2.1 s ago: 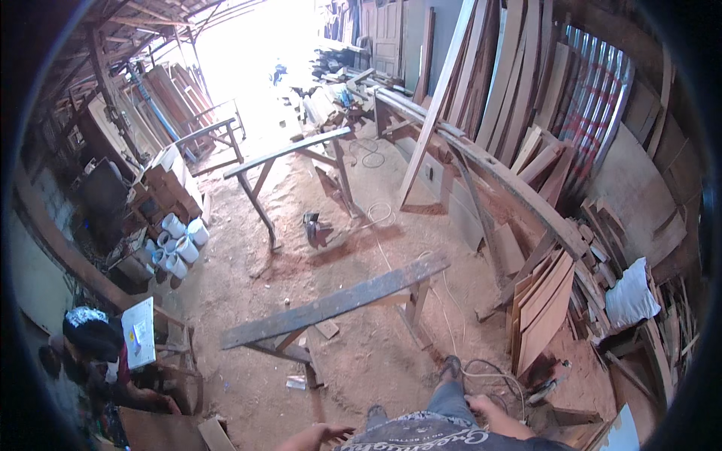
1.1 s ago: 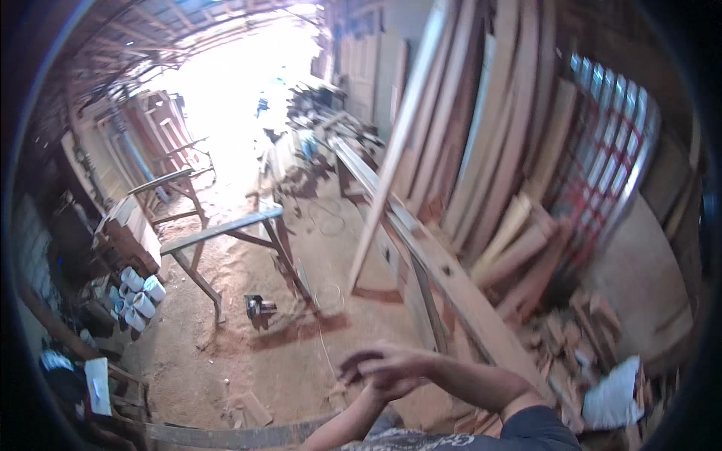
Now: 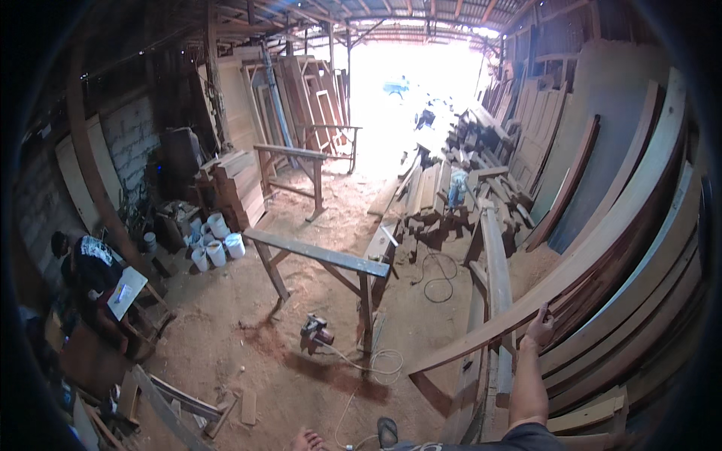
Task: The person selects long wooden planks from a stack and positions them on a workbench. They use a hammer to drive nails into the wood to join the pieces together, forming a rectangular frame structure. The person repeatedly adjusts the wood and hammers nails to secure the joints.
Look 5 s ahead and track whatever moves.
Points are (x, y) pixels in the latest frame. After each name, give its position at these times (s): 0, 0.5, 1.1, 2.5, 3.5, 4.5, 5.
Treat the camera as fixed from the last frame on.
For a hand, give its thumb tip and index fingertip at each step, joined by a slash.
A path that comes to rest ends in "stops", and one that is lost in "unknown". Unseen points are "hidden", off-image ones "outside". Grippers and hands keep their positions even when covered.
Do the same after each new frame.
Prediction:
long pale mortised plank: (589, 257) (563, 272) (558, 252) (244, 368) (252, 332) (219, 347) (222, 356)
left hand: (306, 428)/(314, 433) (353, 404)/(350, 408) (323, 373)/(322, 377) (207, 412)/(184, 408) (231, 409)/(204, 388) (193, 378)/(182, 370) (194, 366)/(181, 358)
right hand: (543, 304)/(547, 314) (537, 298)/(550, 309) (530, 283)/(527, 281) (295, 279)/(268, 275) (262, 328)/(263, 333) (222, 301)/(229, 315) (232, 300)/(236, 296)

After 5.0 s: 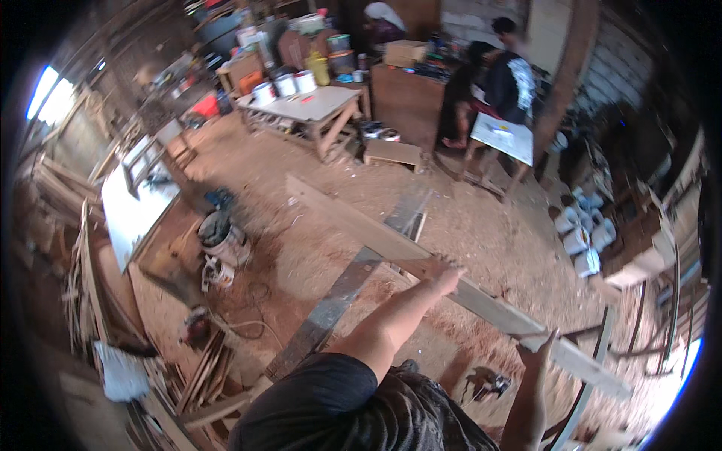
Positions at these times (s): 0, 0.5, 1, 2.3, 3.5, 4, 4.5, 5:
long pale mortised plank: (474, 299) (468, 291) (400, 344) (469, 393) stops
left hand: (457, 291)/(466, 270) (449, 287)/(455, 269) (400, 352)/(406, 336) outside outside outside unknown
right hand: (541, 335)/(544, 327) (558, 332)/(544, 321) (516, 398)/(503, 386) unknown

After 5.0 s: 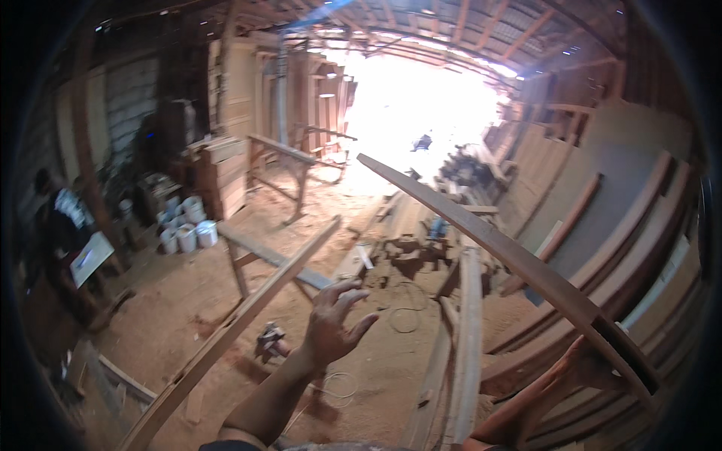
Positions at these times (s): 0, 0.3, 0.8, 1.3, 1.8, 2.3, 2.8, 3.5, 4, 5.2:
long reddish-brown mortised plank: (604, 338) (373, 275) (183, 286) (168, 307) (188, 322) (175, 313) (176, 312) (202, 309) (216, 311) (195, 317)
left hand: (375, 318)/(366, 294) (275, 301)/(253, 256) (133, 318)/(123, 299) (133, 368)/(126, 345) (141, 384)/(138, 376) (169, 342)/(162, 340) (157, 334)/(157, 336) (174, 359)/(166, 350) (176, 365)/(165, 359) (158, 368)/(147, 363)
right hand: (632, 378)/(631, 346) (554, 316)/(547, 275) (296, 247)/(278, 240) (209, 286)/(209, 291) (202, 306)/(207, 313) (217, 283)/(214, 282) (219, 285)/(215, 282) (233, 287)/(240, 295) (255, 289)/(248, 301) (238, 267)/(237, 282)

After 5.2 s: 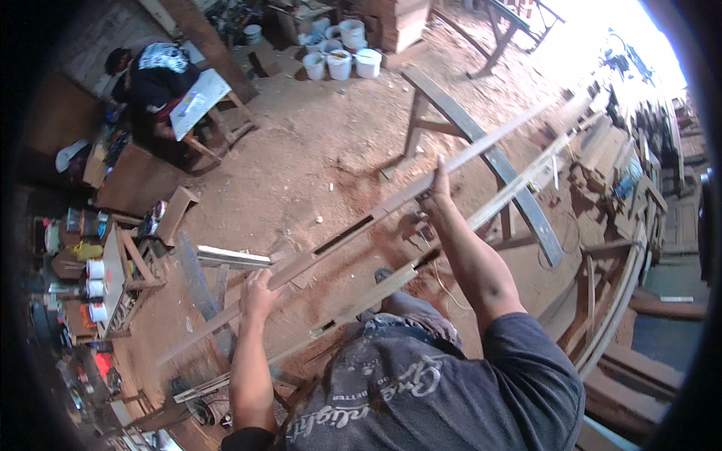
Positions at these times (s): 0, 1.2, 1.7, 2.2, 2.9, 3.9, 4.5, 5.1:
long pale mortised plank: (381, 291) (381, 291) (381, 291) (402, 277) (412, 252) (388, 264) (362, 261) (370, 277)
long reddish-brown mortised plank: (361, 225) (364, 201) (352, 202) (240, 269) stops
left hand: (286, 286)/(271, 279) (280, 275)/(258, 252) (266, 281)/(262, 262) (311, 294)/(304, 289) (322, 334)/(293, 330) (321, 317)/(298, 297) (297, 304)/(290, 292) (305, 316)/(285, 307)
right hand: (443, 155)/(427, 165) (421, 157)/(413, 174) (387, 172)/(397, 183) (461, 214)/(490, 217) (484, 221)/(453, 213) (454, 219)/(446, 224) (450, 199)/(444, 203) (468, 200)/(463, 206)

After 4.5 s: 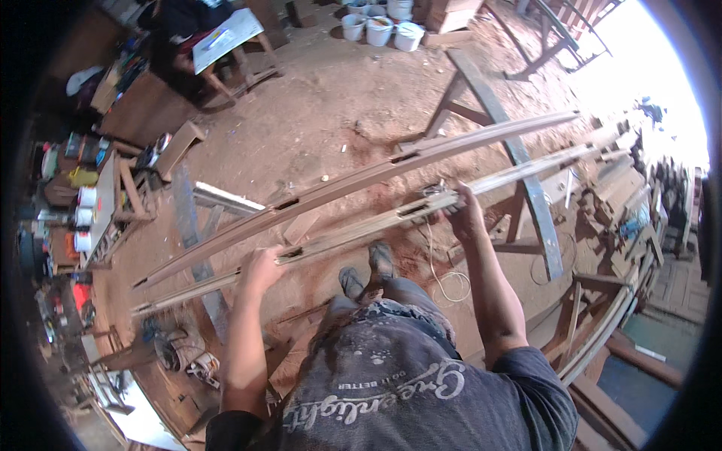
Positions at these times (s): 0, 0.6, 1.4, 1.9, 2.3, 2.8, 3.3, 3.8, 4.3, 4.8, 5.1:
long pale mortised plank: (363, 231) (370, 249) (265, 236) stops
left hand: (290, 264)/(284, 250) (296, 278)/(277, 265) (287, 296)/(258, 309) (269, 406)/(266, 427) (288, 446)/(300, 439) outside outside (215, 430)/(208, 429) (178, 393)/(170, 389) (176, 382)/(182, 383) (202, 398)/(211, 397)
right hand: (467, 188)/(460, 191) (485, 193)/(478, 198) (388, 254)/(391, 260) (273, 359)/(268, 351) (250, 390)/(241, 369) (232, 447)/(240, 438) (219, 422)/(207, 405) (172, 415)/(179, 410) (179, 364)/(173, 349) (161, 350)/(162, 342) (168, 348)/(170, 342)

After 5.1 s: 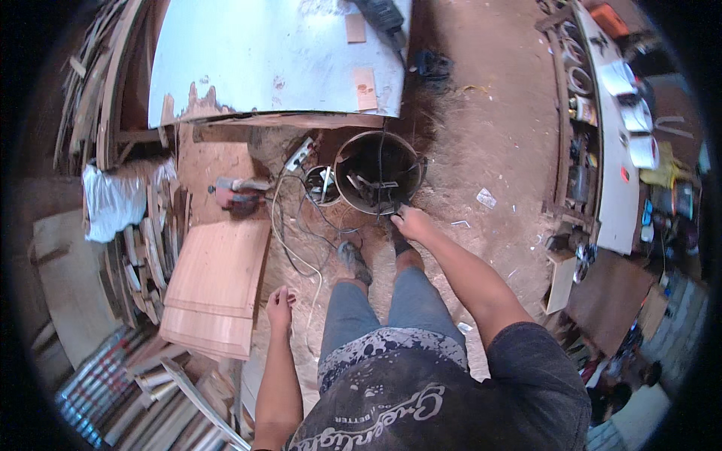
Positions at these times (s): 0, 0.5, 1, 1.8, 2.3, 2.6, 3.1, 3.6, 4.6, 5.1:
chisel with wooden handle: hidden hidden hidden hidden (319, 257) (292, 288) (300, 387) (252, 403) (253, 410) (252, 419)
left hand: (289, 287)/(286, 286) (358, 317)/(352, 318) (382, 224)/(381, 222) (389, 182)/(388, 185) (332, 257)/(336, 261) (300, 291)/(290, 285) (325, 394)/(325, 389) (313, 425)/(313, 419) (284, 436)/(291, 433) (291, 435)/(296, 433)
right hand: (394, 217)/(402, 213) (381, 187)/(386, 181) (395, 150)/(402, 143) (408, 146)/(417, 144) (407, 155)/(416, 142) (388, 189)/(388, 175) (290, 396)/(298, 384) (244, 408)/(251, 398) (254, 413)/(256, 404) (255, 421)/(253, 412)

